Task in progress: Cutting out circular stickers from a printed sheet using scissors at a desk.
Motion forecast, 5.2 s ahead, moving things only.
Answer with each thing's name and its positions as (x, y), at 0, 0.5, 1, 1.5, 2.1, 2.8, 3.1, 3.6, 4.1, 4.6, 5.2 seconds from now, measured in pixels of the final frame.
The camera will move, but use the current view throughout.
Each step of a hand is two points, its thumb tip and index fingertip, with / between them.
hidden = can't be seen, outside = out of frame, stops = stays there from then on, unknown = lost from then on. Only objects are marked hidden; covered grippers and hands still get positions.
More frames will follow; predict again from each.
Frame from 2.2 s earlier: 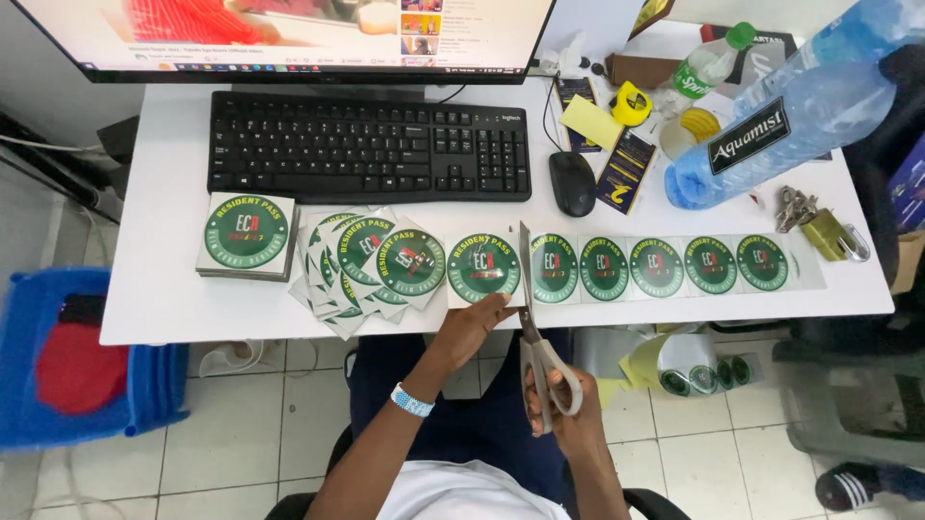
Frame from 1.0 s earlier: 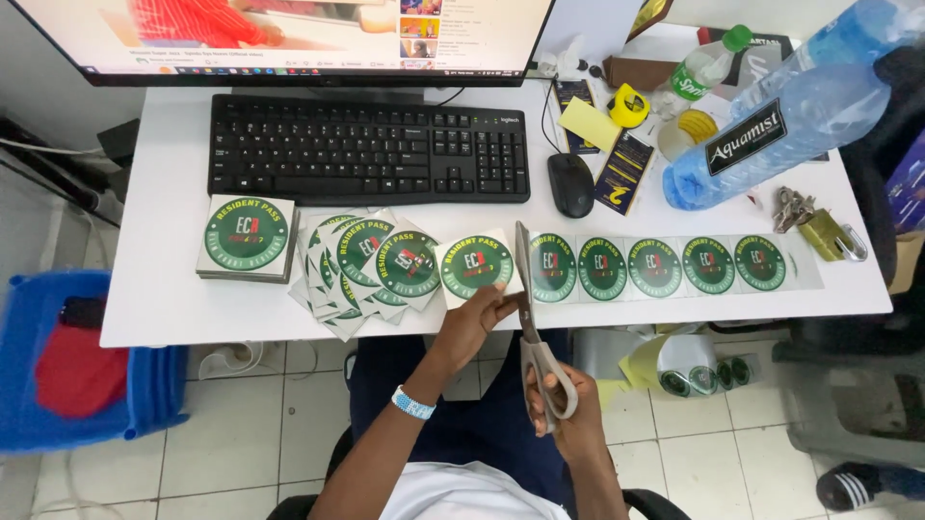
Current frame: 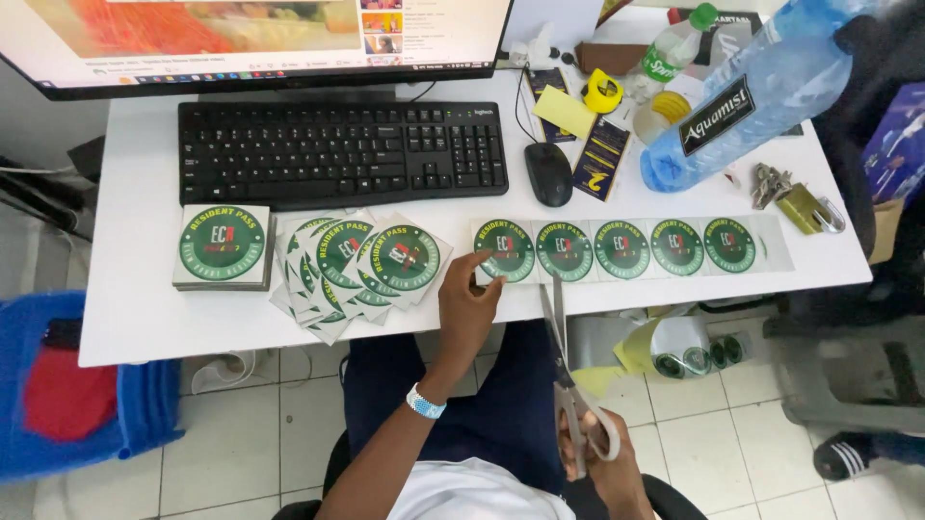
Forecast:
grey-handled scissors: (565, 376) (550, 345) (547, 344) stops
right hand: (587, 411)/(561, 431) (568, 375)/(545, 395) (565, 374)/(541, 393) (566, 375)/(541, 391) (562, 375)/(539, 390) stops

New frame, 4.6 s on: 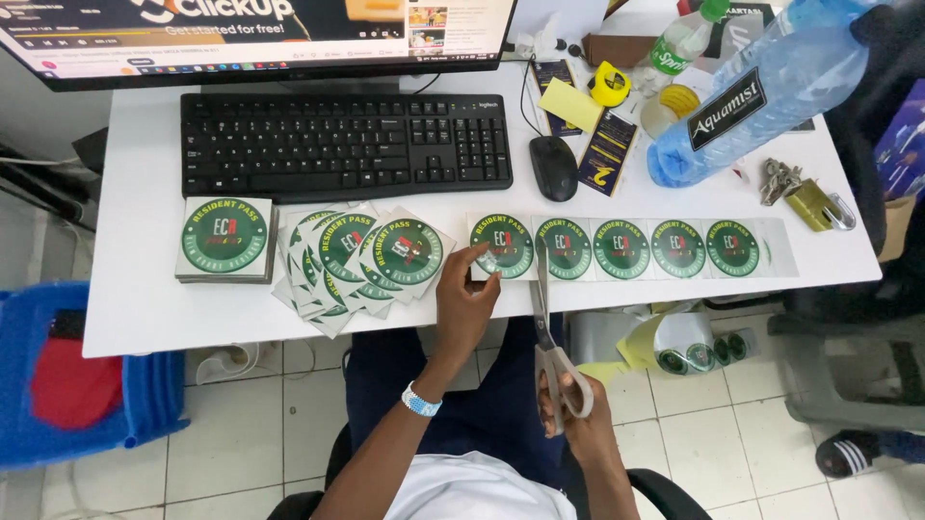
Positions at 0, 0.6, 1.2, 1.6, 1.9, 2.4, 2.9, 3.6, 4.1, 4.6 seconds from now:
grey-handled scissors: (546, 344) (547, 345) (539, 347) (518, 352) (518, 353) (522, 352) (521, 342) stops
strip of round green stickers: (630, 248) (631, 249) (613, 244) (600, 244) stops
left hand: (496, 275)/(490, 244) (496, 274)/(488, 244) (497, 273)/(474, 244) (499, 266)/(495, 279) (501, 266)/(515, 265) (506, 273)/(515, 271) (505, 275)/(520, 274) (502, 273)/(512, 282) (502, 274)/(517, 278) (502, 274)/(495, 301)
right hand: (564, 372)/(539, 389) (562, 373)/(541, 390) (562, 379)/(537, 396) (529, 385)/(513, 401) (530, 385)/(513, 402) (533, 387)/(515, 402) (536, 372)/(513, 388) (534, 370)/(515, 388) stops

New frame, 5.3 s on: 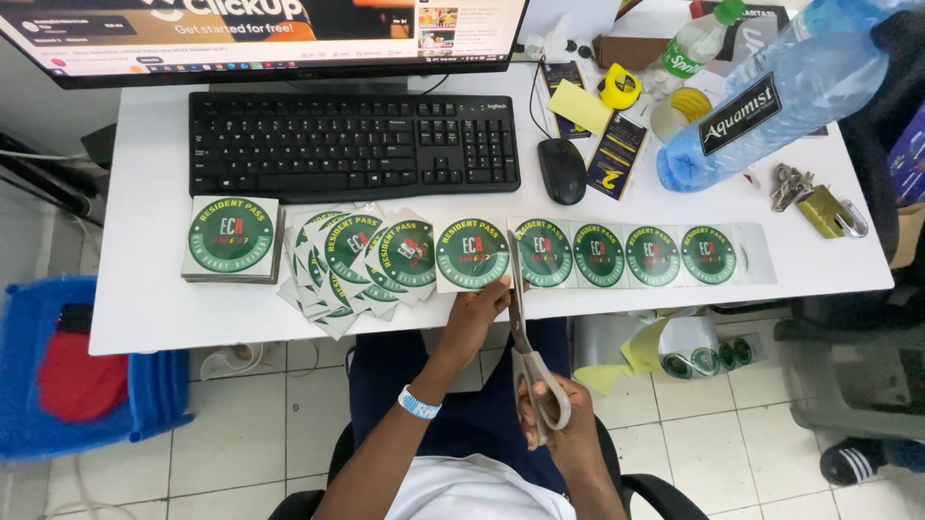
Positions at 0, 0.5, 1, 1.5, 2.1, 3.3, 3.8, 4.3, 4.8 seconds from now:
grey-handled scissors: (520, 344) (521, 331) (519, 315) (519, 315) (524, 316) (571, 358) (567, 350) stops
strip of round green stickers: (604, 254) (604, 251) (604, 255) (605, 255) (646, 253) (626, 250) stops
green resident pass sticker: hidden hidden (472, 256) (472, 255) (459, 257) (416, 275) stops
left hand: (508, 275)/(504, 311) (507, 276)/(528, 286) (507, 280)/(494, 303) (507, 280)/(517, 287) (499, 273)/(507, 289) (524, 277)/(516, 260) stops
right hand: (529, 385)/(519, 395) (533, 362)/(517, 380) (533, 340)/(512, 362) (530, 342)/(517, 361) (532, 348)/(522, 364) (584, 386)/(563, 407) (580, 376)/(558, 396) stops

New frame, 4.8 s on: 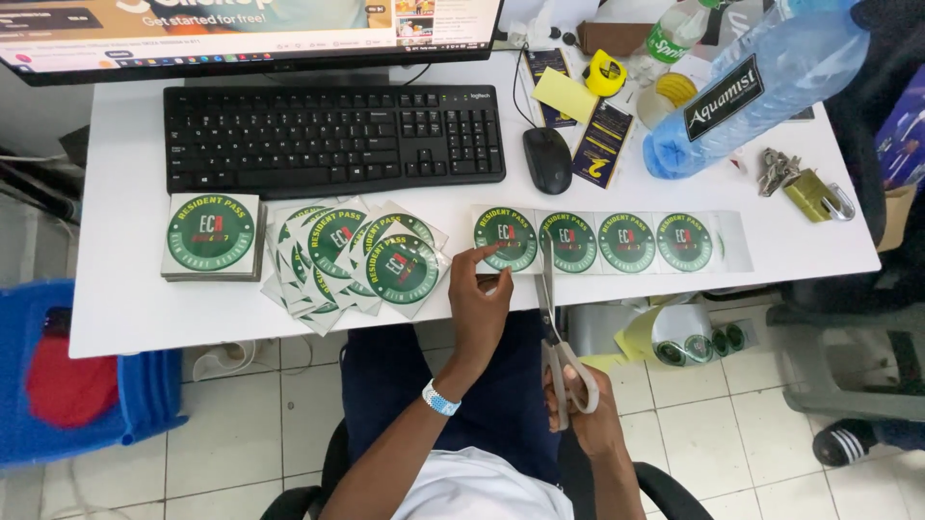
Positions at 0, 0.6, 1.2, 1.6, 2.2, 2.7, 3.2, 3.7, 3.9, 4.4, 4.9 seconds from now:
grey-handled scissors: (554, 339) (552, 340) (533, 346) (527, 353) (522, 354) stops
strip of round green stickers: (610, 241) (610, 240) (587, 244) (570, 244) stops
left hand: (506, 270)/(496, 248) (506, 270)/(494, 248) (486, 279)/(452, 266) (503, 271)/(507, 266) (504, 273)/(524, 282) (502, 271)/(509, 280) (500, 271)/(498, 283) stops
right hand: (567, 367)/(544, 385) (569, 367)/(542, 383) (553, 378)/(531, 393) (548, 387)/(526, 403) (539, 391)/(517, 406) (535, 388)/(512, 404) (533, 389)/(515, 405) (531, 391)/(518, 408) stops

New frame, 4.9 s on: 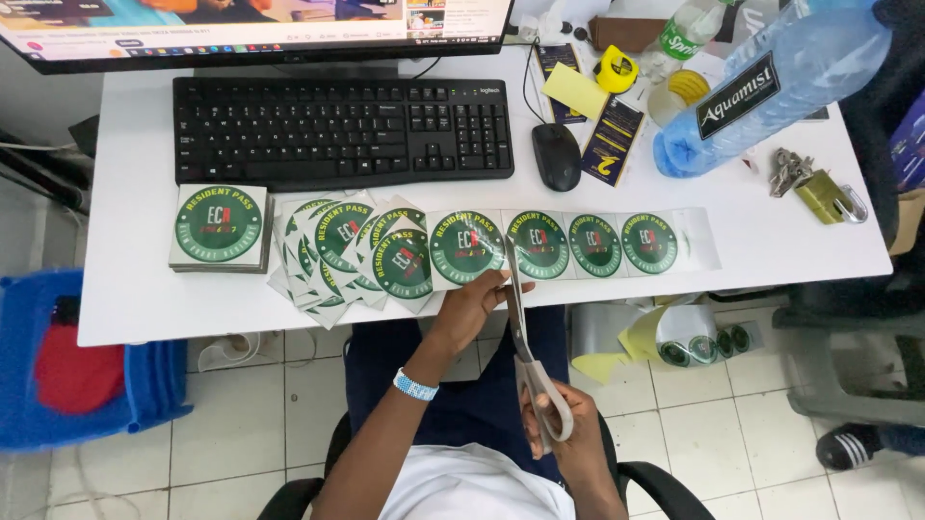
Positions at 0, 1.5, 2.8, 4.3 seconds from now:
grey-handled scissors: (523, 355) (522, 321) (523, 321) (567, 334)
strip of round green stickers: (575, 244) (573, 241) (575, 245) (604, 235)
green resident pass sticker: hidden (469, 251) (471, 252) (437, 248)
left hand: (505, 270)/(502, 283) (506, 273)/(504, 284) (511, 275)/(498, 287) (518, 269)/(520, 240)
right hand: (531, 394)/(522, 406) (530, 348)/(515, 367) (532, 354)/(517, 368) (589, 373)/(561, 376)

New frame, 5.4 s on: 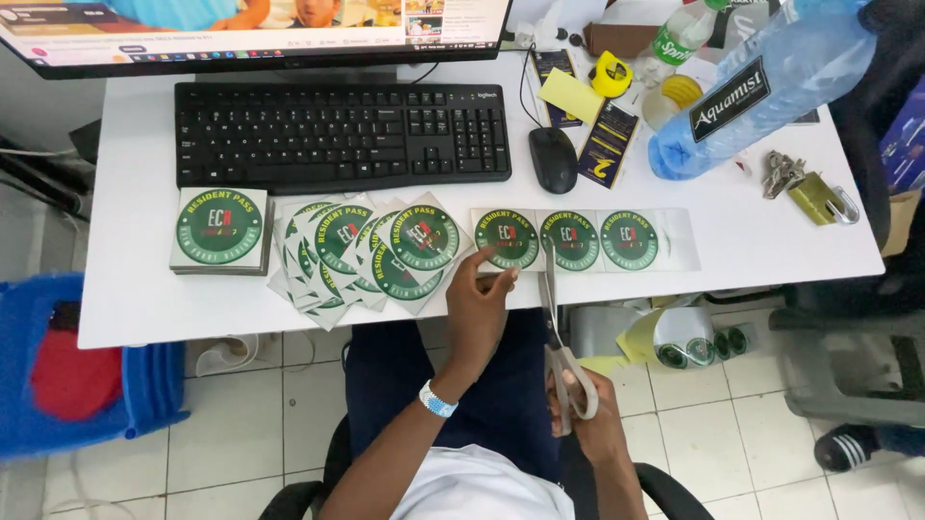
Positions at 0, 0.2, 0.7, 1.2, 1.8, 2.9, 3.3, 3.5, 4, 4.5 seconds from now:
grey-handled scissors: (556, 347) (557, 345) (556, 344) (556, 343) (551, 342) (537, 354) stops
strip of round green stickers: (584, 240) (583, 237) (583, 238) (583, 237) (580, 241) (564, 246) stops
left hand: (515, 267)/(496, 248) (514, 270)/(498, 260) (509, 270)/(496, 258) (507, 270)/(495, 257) (500, 267)/(474, 257) (518, 266)/(494, 304) (516, 267)/(487, 307) (516, 267)/(500, 299) (513, 268)/(512, 271) (514, 268)/(509, 259)
right hand: (564, 371)/(549, 395) (564, 366)/(546, 388) (563, 367)/(545, 387) (563, 367)/(549, 386) (565, 369)/(544, 388) (549, 383)/(528, 400) (546, 386)/(529, 405) stops

